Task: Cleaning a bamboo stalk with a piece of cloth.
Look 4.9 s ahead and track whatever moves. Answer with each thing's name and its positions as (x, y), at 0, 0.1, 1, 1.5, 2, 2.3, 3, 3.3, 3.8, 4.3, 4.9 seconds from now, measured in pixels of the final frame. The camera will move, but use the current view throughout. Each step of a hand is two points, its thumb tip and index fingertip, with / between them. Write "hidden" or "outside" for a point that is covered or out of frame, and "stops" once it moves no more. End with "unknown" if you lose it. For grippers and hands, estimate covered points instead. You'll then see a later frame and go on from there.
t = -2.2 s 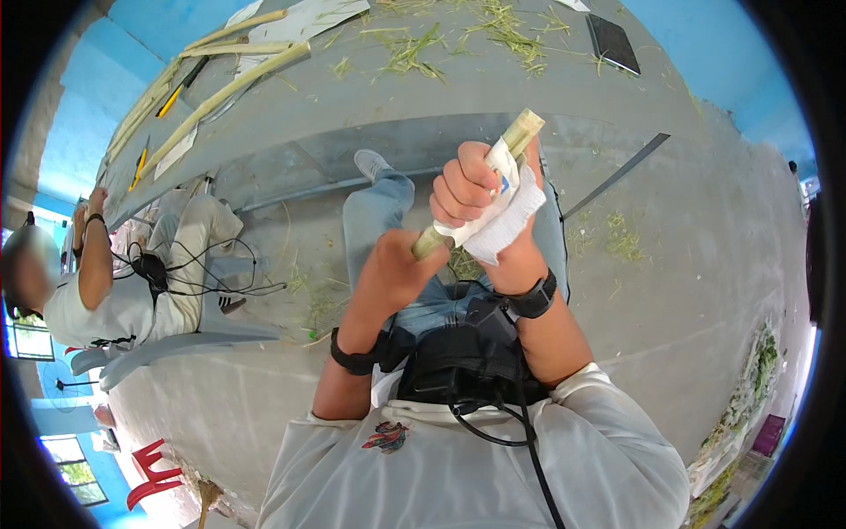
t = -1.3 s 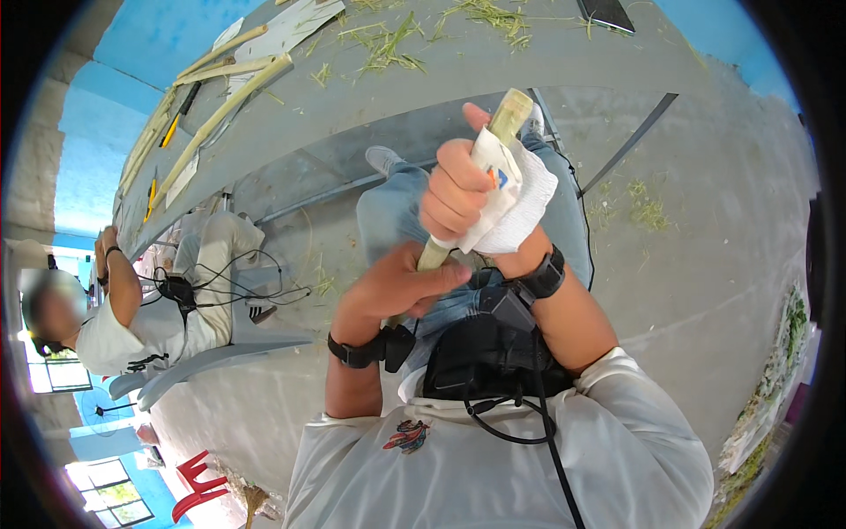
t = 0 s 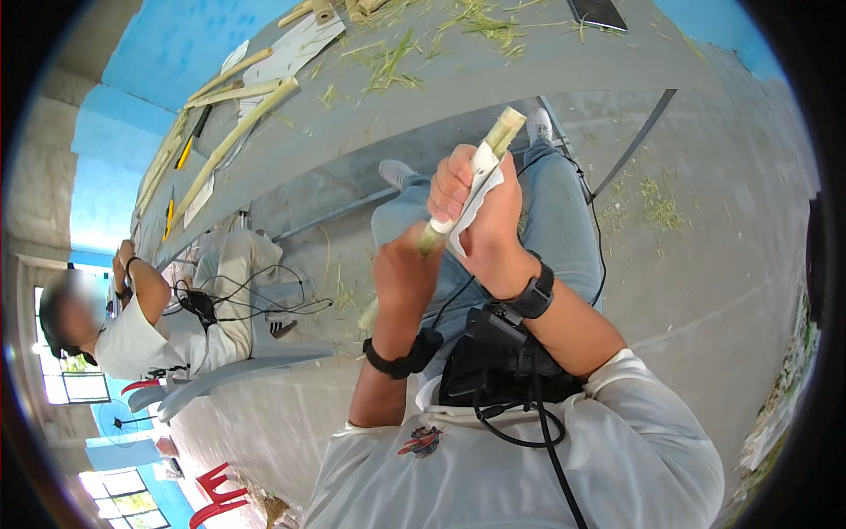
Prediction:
pale green bamboo stalk: (434, 234) (440, 253) (436, 263) (437, 244) (429, 206) (447, 241) (440, 259) (434, 252) (493, 229) (530, 219) (479, 228)
white cloth with colored print: (473, 196) (502, 204) (497, 219) (508, 209) (477, 174) (495, 194) (553, 242) (526, 239) (571, 208) (562, 205) (552, 202)
left hand: (436, 232)/(419, 239) (455, 253)/(436, 270) (460, 298)/(442, 306) (457, 257)/(440, 276) (448, 223)/(436, 224) (463, 249)/(451, 255) (480, 269)/(462, 292) (474, 272)/(451, 293) (489, 258)/(472, 265) (482, 251)/(466, 239) (483, 252)/(475, 250)
right hand: (492, 144)/(482, 182) (469, 135)/(486, 187) (439, 151)/(479, 217) (452, 142)/(495, 189) (487, 109)/(483, 167) (483, 120)/(486, 177) (487, 147)/(538, 217) (491, 170)/(546, 207) (559, 118)/(596, 143) unknown

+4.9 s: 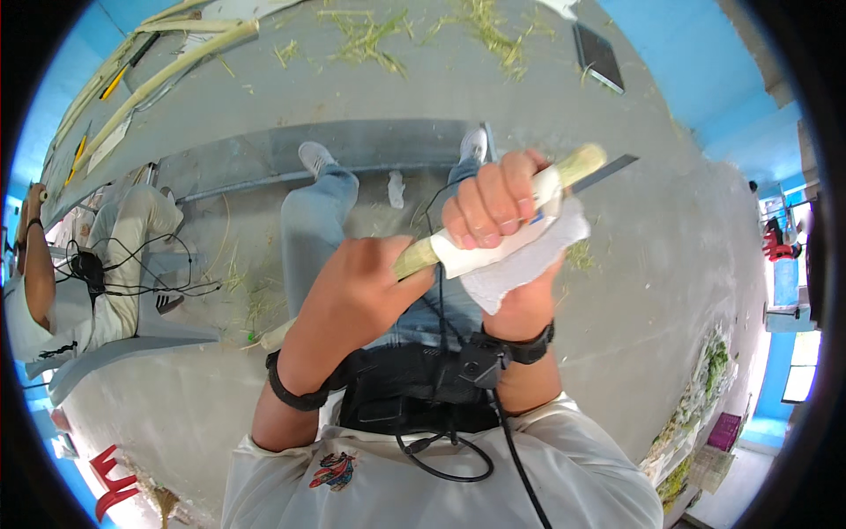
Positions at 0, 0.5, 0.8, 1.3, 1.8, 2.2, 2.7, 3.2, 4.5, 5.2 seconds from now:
pale green bamboo stalk: (426, 253) (375, 233) (345, 241) (345, 220) (348, 216) (351, 177) (361, 218) (360, 214) (341, 195) (347, 240)
white cloth with colored print: (518, 245) (404, 242) (335, 253) (392, 208) (432, 183) (418, 142) (449, 177) (439, 166) (467, 134) (471, 187)
left hand: (417, 277)/(410, 273) (390, 246)/(373, 232) (368, 253)/(356, 238) (367, 227)/(343, 214) (384, 262)/(357, 267) (366, 194)/(349, 196) (389, 252)/(361, 255) (391, 242)/(370, 261) (356, 191)/(334, 196) (369, 276)/(338, 289)
right hand: (534, 159)/(532, 217) (529, 178)/(413, 205) (423, 213)/(338, 216) (499, 115)/(386, 181) (391, 54)/(427, 162) (439, 60)/(414, 135) (398, 86)/(439, 172) (378, 83)/(424, 151) (481, 64)/(479, 121) (430, 82)/(463, 172)

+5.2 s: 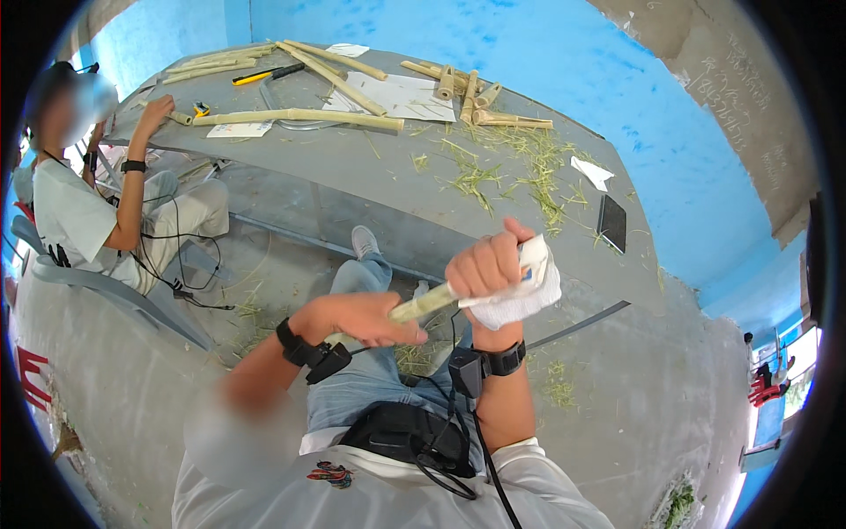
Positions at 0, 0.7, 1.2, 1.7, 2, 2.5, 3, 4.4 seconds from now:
pale green bamboo stalk: (426, 303) (431, 299) (426, 342) (423, 326) (437, 273) (437, 294) (450, 277) (461, 294)
white cloth with colored print: (520, 288) (534, 302) (563, 350) (544, 328) (532, 286) (535, 300) (501, 289) (514, 299)
left hand: (419, 338)/(390, 340) (429, 336)/(394, 337) (420, 356)/(395, 350) (425, 343)/(397, 339) (421, 278)/(403, 274) (408, 320)/(379, 322) (417, 283)/(402, 285) (412, 335)/(388, 331)
right hand: (516, 226)/(518, 279) (533, 246)/(529, 304) (545, 272)/(535, 338) (532, 262)/(531, 319) (556, 237)/(535, 286) (540, 232)/(534, 285) (526, 248)/(503, 280) (515, 245)/(507, 296)

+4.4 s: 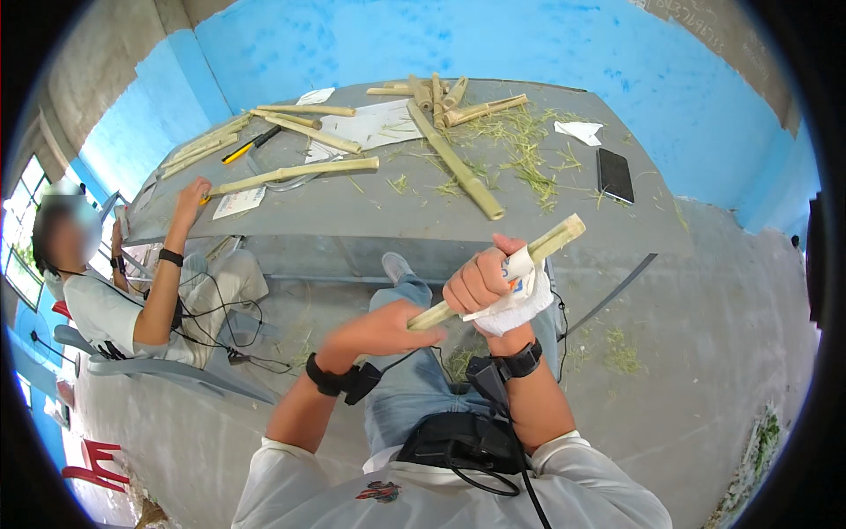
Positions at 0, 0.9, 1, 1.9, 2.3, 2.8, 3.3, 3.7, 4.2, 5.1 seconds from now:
pale green bamboo stalk: (456, 302) (506, 284) (522, 282) (339, 196) (272, 164) (298, 132) hidden hidden hidden hidden
white cloth with colored print: (516, 291) (518, 299) (530, 301) (619, 269) (594, 280) (604, 286) (587, 263) (554, 257) (517, 270) (599, 220)
yellow-green bamboo stalk: (456, 161) (456, 161) (456, 161) (456, 161) (456, 161) (463, 162) (425, 148) (402, 138) (563, 234) (499, 299)
left hand: (435, 348)/(414, 350) (451, 313)/(437, 303) (464, 318)/(448, 310) (335, 251)/(336, 263) (289, 126)/(289, 130) (476, 171)/(467, 163) (430, 163)/(417, 165) (379, 228)/(363, 220) (464, 322)/(447, 290) (391, 365)/(399, 378)
right hand: (501, 238)/(507, 290) (528, 250)/(521, 292) (535, 248)/(529, 291) (644, 249)/(632, 264) (605, 245)/(599, 267) (613, 249)/(608, 271) (630, 250)/(594, 231) (601, 238)/(566, 226) (570, 245)/(530, 231) (630, 224)/(602, 192)

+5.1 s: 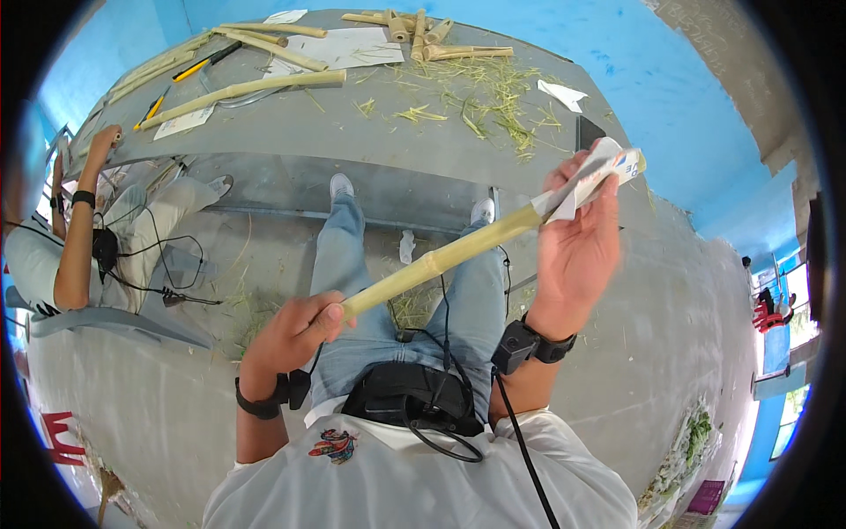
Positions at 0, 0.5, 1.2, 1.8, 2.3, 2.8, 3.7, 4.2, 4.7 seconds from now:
white cloth with colored print: (591, 179) (498, 186) (613, 205) (504, 203) (613, 222) (604, 221) (644, 269) (626, 240) (618, 221)
yellow-green bamboo stalk: (476, 242) (469, 215) (465, 283) (465, 240) (487, 271) (492, 258) (520, 281) (501, 268) (494, 254)
left hand: (341, 308)/(347, 324) (367, 290)/(355, 275) (315, 305)/(315, 350) (333, 297)/(332, 328) (298, 305)/(303, 338) (321, 293)/(321, 306) (445, 290)/(436, 307) (443, 304)/(438, 277) (384, 289)/(377, 265)
right hand: (624, 190)/(599, 152) (522, 190)/(496, 169) (638, 198)/(619, 183) (540, 196)/(505, 186) (643, 217)/(624, 196) (636, 224)/(610, 201) (671, 262)/(659, 249) (659, 241)/(639, 219) (642, 227)/(625, 201)

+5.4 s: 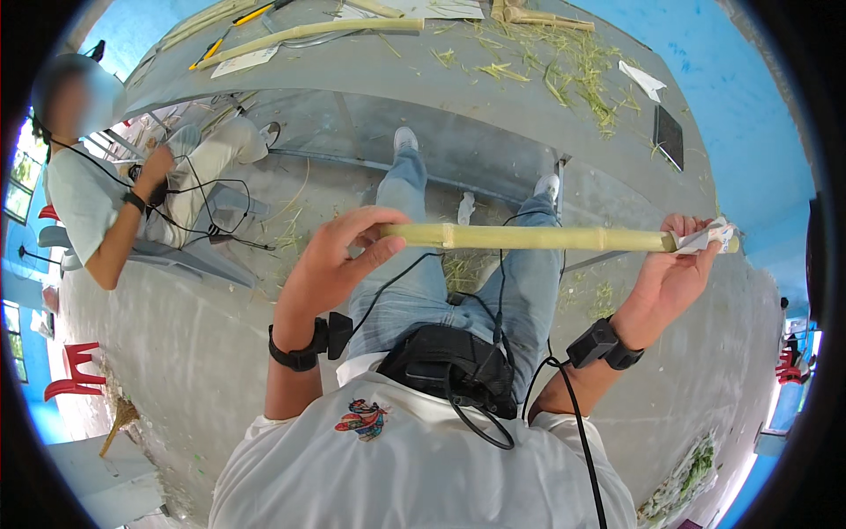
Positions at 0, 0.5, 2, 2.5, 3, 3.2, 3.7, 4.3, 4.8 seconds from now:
white cloth with colored print: (703, 238) (713, 264) (708, 247) (708, 243) (703, 227) (646, 192) (493, 183) (444, 252) (483, 247)
yellow-green bamboo stalk: (549, 238) (579, 261) (571, 250) (571, 254) (585, 251) (594, 218) (575, 117) (334, 213) (373, 236)
left hand: (400, 246)/(402, 225) (440, 271)/(438, 264) (450, 270)/(462, 240) (454, 267)/(461, 252) (443, 281)/(451, 260) (463, 265)/(469, 235) (458, 215)/(439, 159) (285, 149)/(312, 216) (343, 259)/(347, 262)
right hand: (718, 243)/(709, 221) (735, 267)/(725, 241) (727, 258)/(718, 233) (723, 253)/(714, 229) (720, 243)/(712, 208) (677, 211)/(658, 177) (518, 182)/(506, 160) (454, 238)/(460, 239) (490, 215)/(493, 222)

